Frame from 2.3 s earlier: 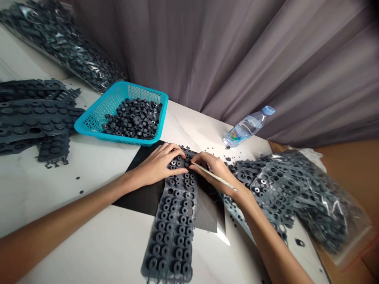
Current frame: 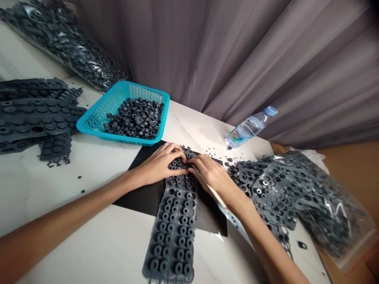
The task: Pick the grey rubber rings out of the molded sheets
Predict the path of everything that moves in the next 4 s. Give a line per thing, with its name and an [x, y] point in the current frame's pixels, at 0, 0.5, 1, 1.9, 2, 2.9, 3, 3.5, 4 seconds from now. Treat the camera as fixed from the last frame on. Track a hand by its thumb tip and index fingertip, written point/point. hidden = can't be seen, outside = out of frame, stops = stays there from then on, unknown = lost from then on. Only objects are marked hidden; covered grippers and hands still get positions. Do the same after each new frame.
white pen-shaped picking tool: [211, 189] [226, 172] [220, 177] [220, 172] [219, 173] [214, 182] [213, 181] [225, 168] [221, 199]
left hand: [187, 171]/[185, 163] [188, 170]/[190, 157] [189, 175]/[193, 158] [190, 176]/[192, 156] [190, 176]/[192, 155] [190, 176]/[193, 156] [190, 176]/[193, 155] [188, 170]/[191, 151] [183, 159]/[180, 156]
right hand: [189, 168]/[188, 164] [206, 158]/[206, 153] [197, 167]/[197, 164] [205, 156]/[205, 150] [200, 159]/[201, 156] [195, 161]/[193, 155] [198, 158]/[197, 153] [221, 153]/[220, 145] [211, 173]/[207, 169]

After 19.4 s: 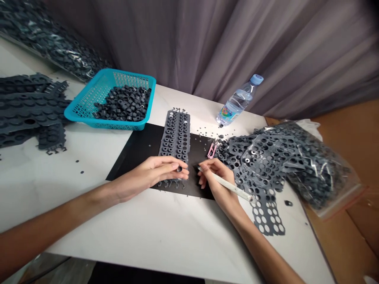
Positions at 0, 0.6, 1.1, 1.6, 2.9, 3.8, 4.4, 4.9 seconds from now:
white pen-shaped picking tool: [227, 185] [224, 187] [222, 191] [214, 194] [215, 192] [220, 187] stops
small grey rubber ring: hidden hidden hidden [177, 175] [169, 147] [162, 136] hidden hidden
left hand: [181, 163]/[187, 166] [179, 162]/[190, 165] [133, 106]/[136, 99] [173, 178]/[178, 172] [171, 146]/[172, 147] [157, 134]/[164, 130] [142, 127]/[135, 124] [183, 171]/[186, 166]
right hand: [201, 164]/[201, 168] [200, 166]/[199, 170] [198, 168]/[197, 172] [187, 178]/[186, 181] [189, 177]/[188, 180] [196, 167]/[195, 171] [195, 170]/[194, 172] [194, 175]/[193, 176]

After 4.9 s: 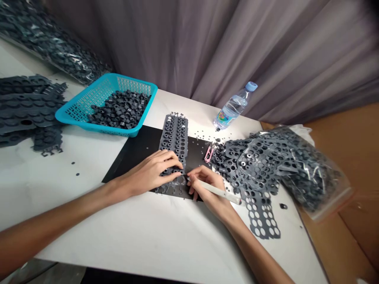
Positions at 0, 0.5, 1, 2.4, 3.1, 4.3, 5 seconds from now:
white pen-shaped picking tool: [216, 190] [215, 191] [216, 190] [217, 192] [211, 193] [213, 193] [223, 185]
small grey rubber ring: hidden [183, 173] [179, 143] hidden hidden hidden hidden
left hand: [180, 174]/[183, 169] [180, 175]/[184, 171] [177, 145]/[178, 146] [133, 118]/[137, 113] [175, 176]/[177, 174] [175, 176]/[182, 175] [176, 163]/[181, 164]
right hand: [191, 178]/[190, 179] [190, 177]/[189, 179] [191, 178]/[190, 180] [192, 173]/[190, 175] [184, 177]/[184, 180] [185, 178]/[185, 181] [196, 168]/[194, 171]

